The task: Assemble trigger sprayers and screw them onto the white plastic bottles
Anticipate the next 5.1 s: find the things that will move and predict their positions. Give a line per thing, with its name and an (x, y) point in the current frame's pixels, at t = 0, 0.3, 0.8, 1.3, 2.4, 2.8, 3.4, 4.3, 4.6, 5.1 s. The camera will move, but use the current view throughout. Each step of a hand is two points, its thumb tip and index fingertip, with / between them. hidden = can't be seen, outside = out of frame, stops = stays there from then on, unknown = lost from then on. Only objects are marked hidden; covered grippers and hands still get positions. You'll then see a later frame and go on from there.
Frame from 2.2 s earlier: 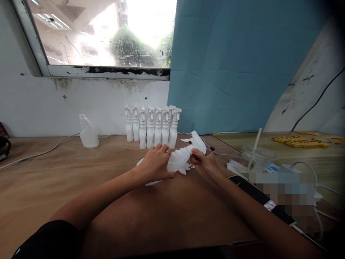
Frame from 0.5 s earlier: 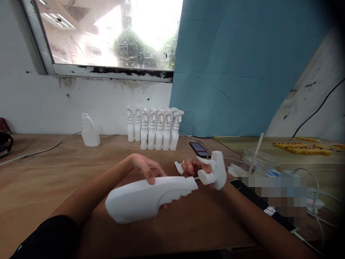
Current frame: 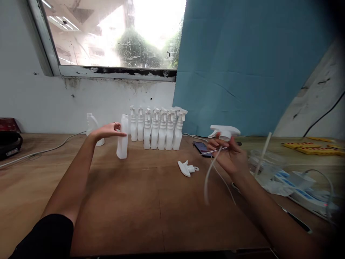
white plastic bottle: (123, 138) (117, 135) (111, 132) stops
white trigger sprayer: (224, 132) (217, 134) (208, 140) (201, 142) (160, 164) (162, 167) (160, 165) (160, 164) (159, 163) (160, 160)
thin metal tool with dark handle: (221, 149) (218, 151) (218, 145) (208, 149) (190, 168) (186, 179) (183, 177) (184, 174) (181, 178) (189, 168)
thin translucent dip tube: (209, 173) (199, 172) (224, 187) (218, 183) (223, 179) stops
small white ring gasket: hidden hidden hidden hidden hidden hidden hidden (161, 168) (161, 166) (173, 156)
right hand: (230, 134)/(217, 135) (218, 137)/(212, 141) (206, 142)/(214, 149) (201, 145)/(201, 147) (182, 165)/(179, 170) (177, 176)/(178, 183) (172, 171)/(173, 182) (173, 168)/(173, 180) (170, 175)/(167, 179) (181, 164)/(175, 166)

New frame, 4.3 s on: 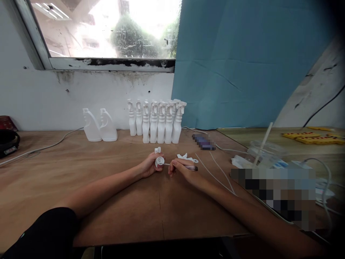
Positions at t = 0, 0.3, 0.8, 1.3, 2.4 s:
white trigger sprayer: (159, 158) (158, 156) (159, 154) (165, 159) (167, 162)
white plastic bottle: (146, 129) (146, 129) (146, 129) (146, 129) (139, 133)
white trigger sprayer: (146, 106) (146, 106) (146, 106) (146, 106) (136, 108)
thin metal tool with dark handle: (183, 166) (180, 171) (188, 161) (202, 146) (206, 144)
small white ring gasket: (160, 161) (160, 159) (172, 149) hidden hidden
left hand: (165, 155)/(161, 156) (164, 151)/(161, 156) (162, 155)/(162, 151) (170, 162)/(166, 151) (137, 139)/(134, 133)
right hand: (172, 161)/(172, 172) (169, 167)/(166, 171) (180, 157)/(174, 158) (194, 141)/(193, 154) (198, 137)/(196, 149)

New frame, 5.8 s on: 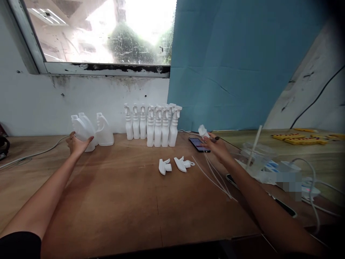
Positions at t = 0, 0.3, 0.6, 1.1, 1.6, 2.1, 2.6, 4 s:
white trigger sprayer: (203, 132) (198, 133) (191, 134) (152, 165) (151, 164) (151, 165) (152, 169) (153, 164)
thin metal tool with dark handle: (213, 138) (209, 142) (203, 147) (181, 172) (179, 178) (177, 175) (181, 171) (198, 148)
small white ring gasket: hidden hidden hidden hidden hidden hidden (154, 174) (188, 154)
left hand: (94, 137)/(73, 133) (95, 137)/(71, 132) (103, 122)/(102, 125) (156, 165)/(158, 166) (155, 162)/(153, 168) (157, 164)/(155, 169) (156, 167)/(154, 171) (156, 164)/(152, 160)

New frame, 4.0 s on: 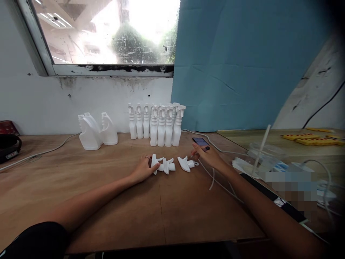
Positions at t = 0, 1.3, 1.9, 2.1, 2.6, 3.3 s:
white plastic bottle: (154, 133) (154, 133) (141, 142) (155, 152) (173, 171) (165, 183)
white trigger sprayer: (155, 110) (155, 110) (146, 108) (169, 110) (204, 139) (205, 139)
thin metal tool with dark handle: (203, 147) (203, 149) (202, 152) (199, 151) (212, 150) (190, 140)
left hand: (159, 164)/(156, 159) (155, 139)/(148, 134) (131, 146)/(135, 143) (142, 152)/(147, 150) (169, 177)/(165, 156) unknown
right hand: (192, 143)/(193, 156) (191, 144)/(189, 158) (190, 146)/(185, 149) (189, 149)/(184, 149) (199, 141)/(196, 149) (202, 148)/(193, 142)

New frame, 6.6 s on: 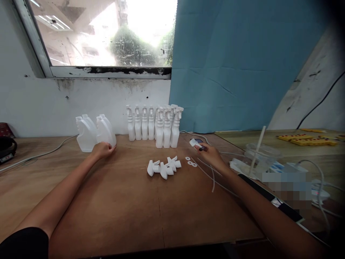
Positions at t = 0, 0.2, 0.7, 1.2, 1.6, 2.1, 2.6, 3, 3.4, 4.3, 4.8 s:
white trigger sprayer: (194, 143) (193, 143) (189, 144) (162, 171) (154, 168) (154, 169) (153, 169) (155, 173) (152, 169) (145, 156) (143, 161)
thin metal tool with dark handle: (202, 147) (202, 148) (198, 150) (180, 173) (188, 175) (185, 184) (181, 190) (183, 174) (179, 184) (186, 168) (199, 152)
small white ring gasket: hidden hidden hidden hidden hidden hidden hidden (157, 178) (153, 173) (169, 152) (185, 155)
left hand: (116, 148)/(109, 154) (115, 149)/(110, 154) (123, 147)/(117, 153) (166, 175)/(166, 171) (156, 162)/(161, 170) (160, 164)/(158, 168) (160, 165)/(157, 168) (160, 168)/(159, 171) (155, 161)/(158, 172) (148, 155)/(148, 157) (147, 157)/(141, 163)
right hand: (196, 146)/(195, 146) (195, 146)/(195, 146) (189, 148)/(191, 146) (172, 178)/(166, 167) (180, 173)/(172, 170) (172, 179)/(170, 182) (168, 182)/(168, 185) (172, 171)/(169, 181) (168, 184)/(162, 183) (179, 164)/(172, 162) (191, 151)/(190, 157)

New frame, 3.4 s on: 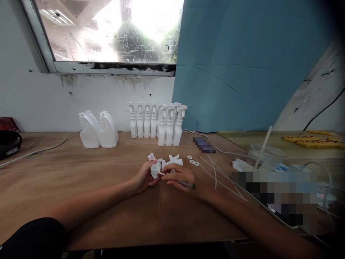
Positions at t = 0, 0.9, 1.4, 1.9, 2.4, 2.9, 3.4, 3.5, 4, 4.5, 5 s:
white trigger sprayer: (154, 166) (147, 153) (145, 158) (149, 167) stops
white plastic bottle: (162, 132) (162, 132) (162, 132) (162, 132) (163, 131) (155, 134) (172, 171) (173, 167) (168, 175) (171, 184) (185, 206)
white trigger sprayer: (163, 109) (163, 109) (163, 109) (163, 109) (163, 109) (158, 101) (205, 135) (204, 136) (205, 139) (210, 139) (202, 143)
thin metal tool with dark handle: (181, 182) (189, 166) (202, 151) (203, 147) (203, 148) (207, 146) (216, 147) (215, 149) (218, 152) (213, 154) (213, 156)
small white ring gasket: (155, 170) (172, 150) (187, 154) stops
left hand: (158, 159)/(160, 170) (150, 152)/(150, 154) (149, 154)/(143, 161) (151, 158)/(142, 168) (165, 135)/(156, 129) (150, 134)/(151, 125) (173, 157)/(180, 153) (181, 166)/(179, 151) (177, 179)/(178, 167) (179, 172)/(188, 162) (197, 177)/(200, 182)
right hand: (170, 182)/(164, 181) (181, 163)/(174, 160) (193, 150)/(192, 156) (201, 151)/(204, 158) (199, 148)/(201, 157) (198, 141)/(192, 142) (201, 141)/(195, 141) (199, 140)/(195, 141) (199, 149)/(190, 144) (206, 155)/(191, 146) (206, 158)/(189, 154)

